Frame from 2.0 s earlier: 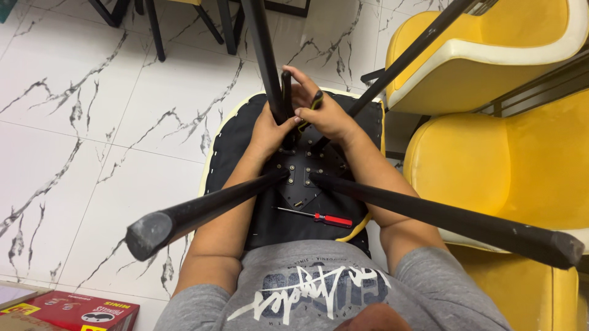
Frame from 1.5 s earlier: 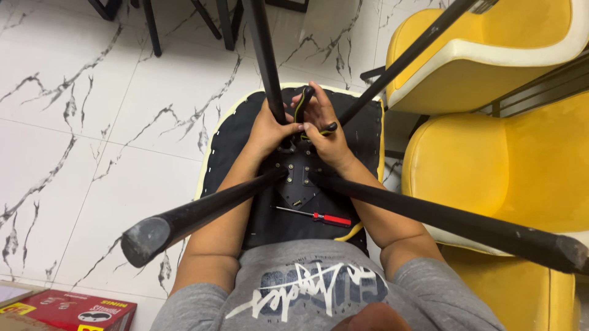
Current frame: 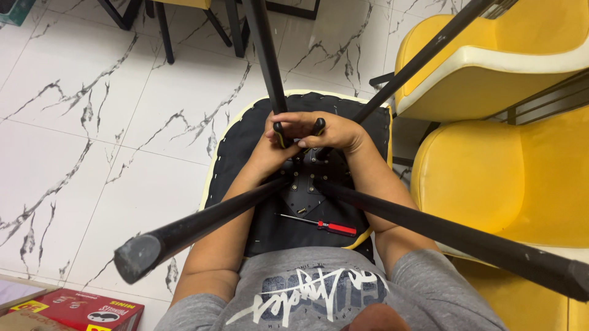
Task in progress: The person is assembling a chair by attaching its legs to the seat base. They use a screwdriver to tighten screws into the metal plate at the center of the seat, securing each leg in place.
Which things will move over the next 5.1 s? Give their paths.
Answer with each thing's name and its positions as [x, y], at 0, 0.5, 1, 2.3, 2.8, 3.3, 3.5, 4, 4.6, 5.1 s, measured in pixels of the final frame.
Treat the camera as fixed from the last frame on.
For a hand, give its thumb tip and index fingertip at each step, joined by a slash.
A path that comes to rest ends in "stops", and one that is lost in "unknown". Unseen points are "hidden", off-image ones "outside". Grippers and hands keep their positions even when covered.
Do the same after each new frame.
pliers with black and yellow handles: [297, 139] [299, 137] [312, 139] [298, 133] [305, 139] [288, 132] [287, 132] [301, 138] [297, 134] [289, 138]
left hand: [303, 144]/[282, 108] [304, 149]/[285, 105] [306, 153]/[279, 106] [303, 138]/[277, 103] [304, 147]/[276, 105] [293, 149]/[279, 115] [291, 141]/[280, 112] [294, 145]/[276, 110] [289, 150]/[276, 109] [289, 141]/[277, 109]
right hand: [300, 147]/[273, 118] [302, 142]/[277, 115] [317, 143]/[310, 111] [297, 138]/[282, 102] [307, 144]/[302, 107] [287, 136]/[274, 99] [288, 135]/[272, 100] [296, 151]/[298, 105] [297, 143]/[287, 103] [289, 148]/[276, 107]

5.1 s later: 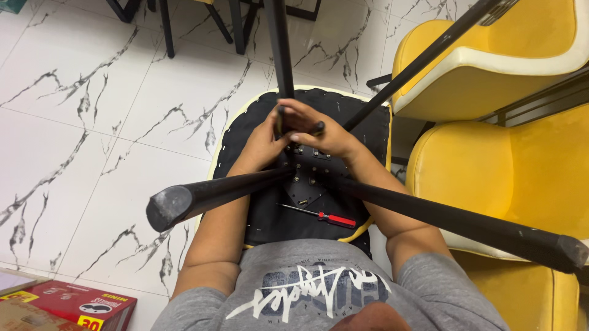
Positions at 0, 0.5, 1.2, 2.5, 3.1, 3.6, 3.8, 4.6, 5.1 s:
pliers with black and yellow handles: [294, 131] [291, 122] [301, 125] [312, 144] [304, 139] [310, 139] [302, 129] [293, 132] [293, 132]
left hand: [293, 135]/[282, 104] [290, 124]/[286, 120] [290, 127]/[278, 104] [299, 151]/[297, 144] [294, 146]/[294, 136] [298, 147]/[299, 132] [289, 140]/[286, 128] [280, 148]/[275, 139] [281, 146]/[278, 135]
right hand: [294, 140]/[282, 99] [289, 126]/[270, 101] [302, 126]/[289, 101] [319, 145]/[304, 134] [308, 140]/[289, 124] [318, 146]/[297, 129] [312, 136]/[282, 118] [305, 141]/[271, 134] [299, 140]/[273, 135]

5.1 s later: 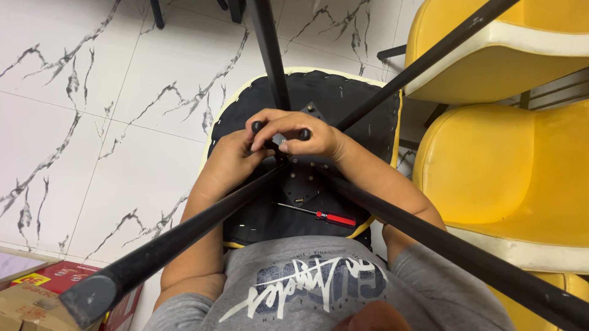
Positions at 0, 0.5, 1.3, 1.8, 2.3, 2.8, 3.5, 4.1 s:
pliers with black and yellow handles: [281, 143] [289, 143] [279, 163] [268, 159] [280, 156] [297, 168] [298, 172] [286, 188]
left hand: [270, 152]/[268, 139] [275, 152]/[270, 140] [269, 166]/[268, 156] [265, 166]/[261, 150] [273, 158]/[273, 141] [287, 170]/[288, 157] [281, 180]/[293, 160] [278, 207]/[272, 182]
right hand: [287, 153]/[258, 147] [295, 153]/[267, 140] [286, 173]/[256, 134] [279, 174]/[235, 158] [294, 164]/[259, 131] [308, 175]/[280, 143] [312, 173]/[285, 158] [301, 190]/[272, 187]

